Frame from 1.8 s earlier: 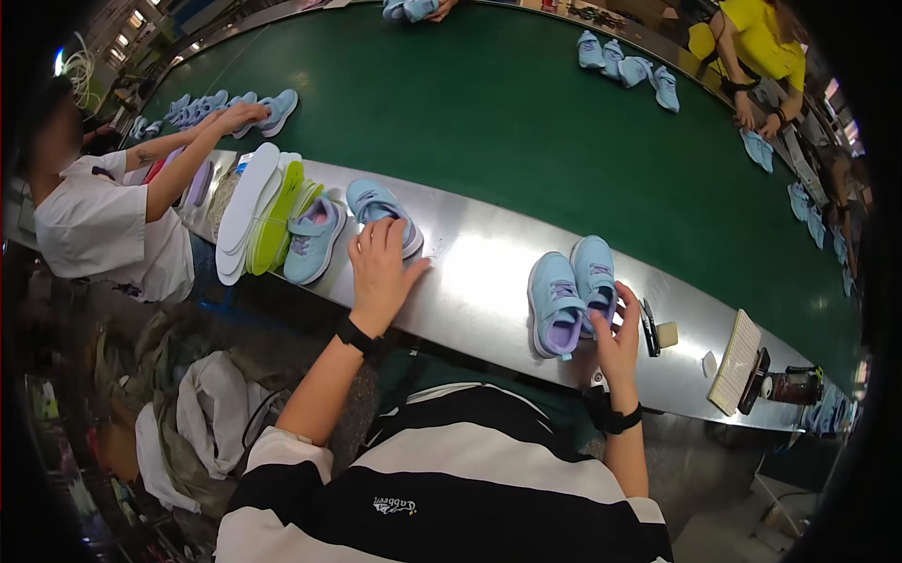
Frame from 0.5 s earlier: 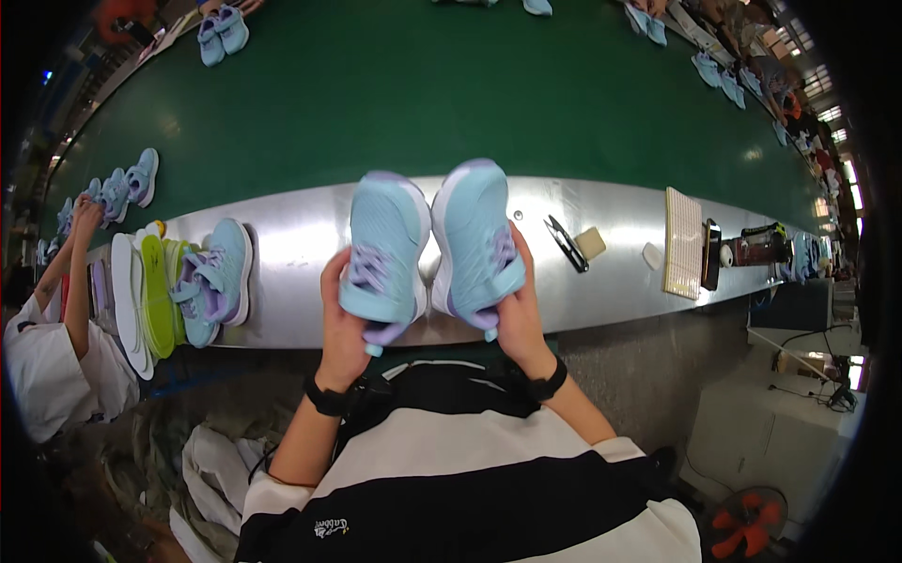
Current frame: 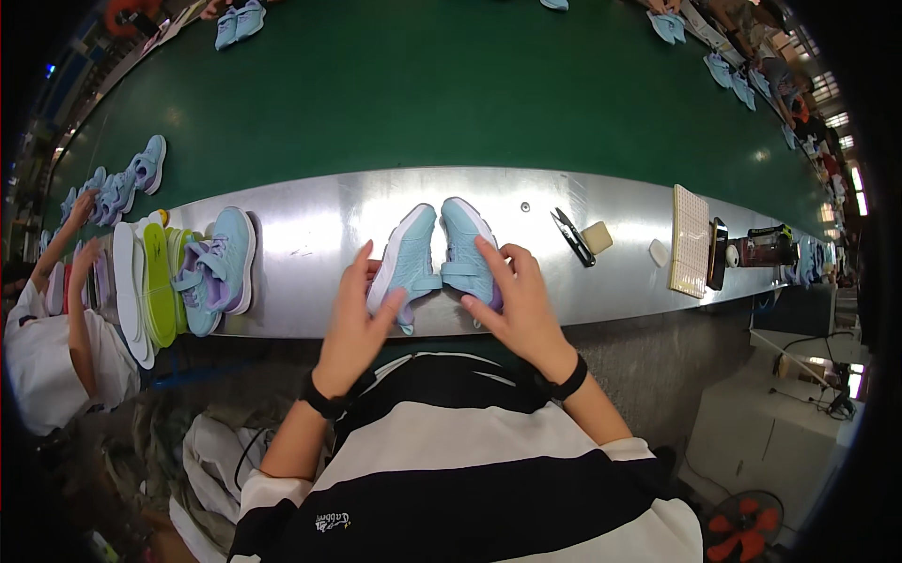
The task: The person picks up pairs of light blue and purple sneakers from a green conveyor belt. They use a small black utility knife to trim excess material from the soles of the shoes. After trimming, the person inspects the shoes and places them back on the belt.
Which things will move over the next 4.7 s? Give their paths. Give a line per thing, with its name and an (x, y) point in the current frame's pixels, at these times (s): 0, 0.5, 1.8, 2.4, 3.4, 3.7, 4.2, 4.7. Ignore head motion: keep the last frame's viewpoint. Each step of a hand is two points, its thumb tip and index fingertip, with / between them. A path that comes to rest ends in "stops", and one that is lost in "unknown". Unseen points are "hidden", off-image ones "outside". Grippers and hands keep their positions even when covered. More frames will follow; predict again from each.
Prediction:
light blue and purple sneaker: (404, 260) (404, 230) (490, 77) outside stops
light blue and purple sneaker: (469, 253) (470, 222) (462, 69) outside stops
left hand: (392, 290)/(375, 245) (363, 238)/(402, 233) (358, 281)/(364, 281) (275, 119)/(303, 108) (401, 3)/(416, 16) outside outside (568, 258)/(555, 247)
right hand: (478, 295)/(488, 237) (504, 221)/(471, 211) (481, 20)/(494, 19) (360, 293)/(348, 187) (347, 206)/(342, 188) (314, 245)/(317, 185) (265, 348)/(250, 329) (218, 500)/(227, 466)

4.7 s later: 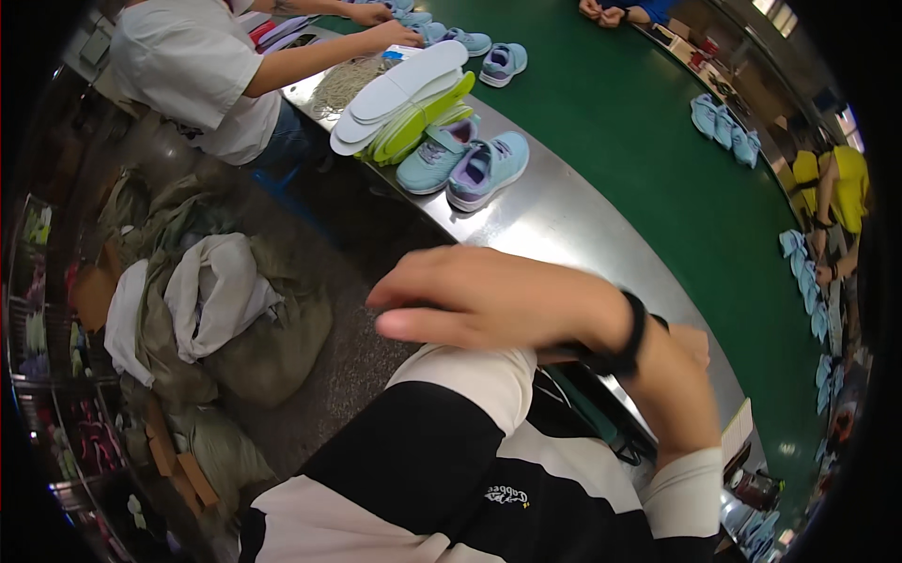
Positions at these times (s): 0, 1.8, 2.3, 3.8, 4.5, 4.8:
right hand: (406, 352)/(409, 324) (337, 458)/(302, 461) (384, 458)/(346, 442) (651, 332)/(649, 327) (640, 354)/(642, 353) (631, 357)/(636, 352)

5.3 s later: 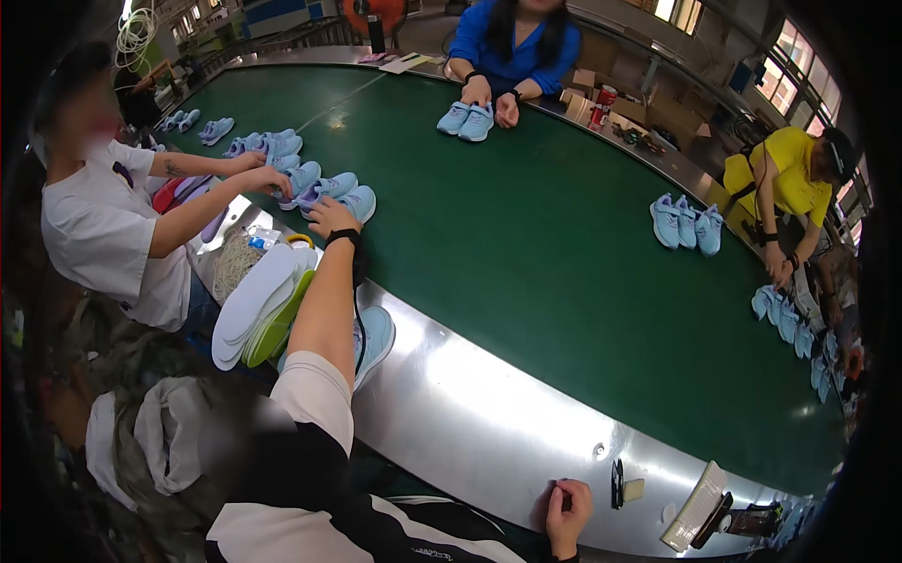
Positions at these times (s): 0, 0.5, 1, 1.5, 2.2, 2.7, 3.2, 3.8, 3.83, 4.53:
light blue and purple sneaker: (330, 190) (349, 202) (520, 466) (508, 449) (497, 448) (501, 431) (487, 414) (469, 391) (466, 393) (521, 456)
light blue and purple sneaker: (354, 207) (388, 206) (561, 471) (552, 468) (543, 464) (558, 442) (591, 406) (545, 431) (534, 436) (559, 418)
left hand: (356, 222)/(329, 199) (392, 228)/(366, 199) (488, 472)/(488, 434) (480, 460)/(495, 446) (480, 477)/(497, 443) (484, 426)/(502, 426) (472, 435)/(463, 401) (455, 416)/(463, 390) (452, 418)/(459, 392) (438, 434)/(442, 423)
right hand: (560, 490)/(560, 487) (554, 489)/(556, 487) (543, 487)/(582, 462) (547, 493)/(553, 466) (532, 499)/(561, 467) (579, 464)/(560, 446) (583, 458)/(591, 450) (530, 470)/(576, 440) (518, 479)/(565, 448) (560, 466)/(572, 459)

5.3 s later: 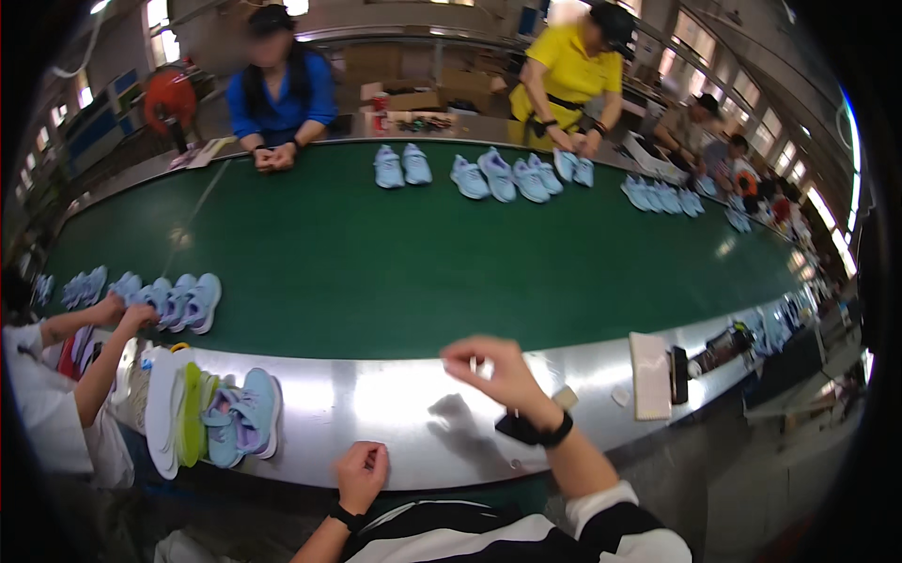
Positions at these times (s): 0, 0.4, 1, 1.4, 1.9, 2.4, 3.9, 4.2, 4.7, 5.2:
light blue and purple sneaker: (179, 303) (179, 303) (189, 297) (221, 288) (424, 425) (414, 427) (400, 418) (398, 389) (390, 416) (405, 422)
light blue and purple sneaker: (203, 303) (203, 303) (215, 291) (245, 286) (464, 412) (458, 421) (460, 413) (448, 386) (441, 410) (400, 378)
left hand: (382, 448)/(381, 450) (376, 426)/(376, 422) (227, 302)/(192, 282) (253, 299)/(226, 280) (408, 437)/(380, 405) (403, 453)/(394, 421) (372, 414)/(390, 406) (367, 399)/(396, 397) (372, 437)/(372, 415) (351, 434)/(353, 424)
right hand: (453, 367)/(451, 354) (456, 364)/(447, 364) (453, 337)/(444, 335) (445, 337)/(436, 335) (468, 424)/(480, 389) (469, 441)/(478, 411) (485, 400)/(455, 396) (476, 381)/(442, 378) (463, 426)/(443, 405) (420, 414)/(420, 408)

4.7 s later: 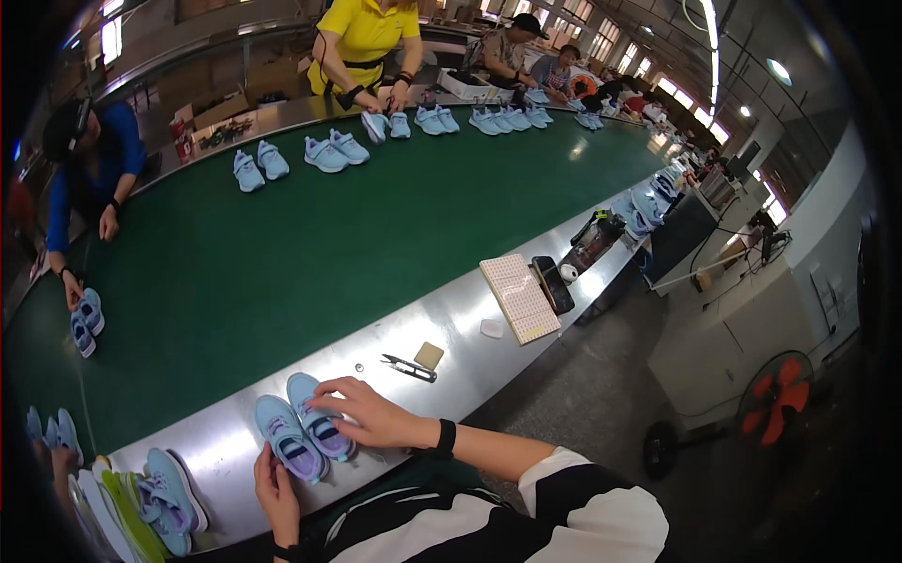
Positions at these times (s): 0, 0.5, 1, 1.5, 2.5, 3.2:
light blue and purple sneaker: (289, 438) (297, 440) (247, 187) stops
light blue and purple sneaker: (320, 415) (272, 400) (224, 200) stops
left hand: (281, 466)/(270, 445) (262, 472)/(259, 461) (273, 471)/(276, 466) (270, 470)/(274, 466) (258, 481)/(246, 464) (129, 377)/(119, 360)
right hand: (344, 424)/(313, 411) (297, 429)/(293, 423) (200, 132)/(220, 122) (357, 392)/(346, 366) (391, 430)/(376, 401) (334, 500)/(298, 481)

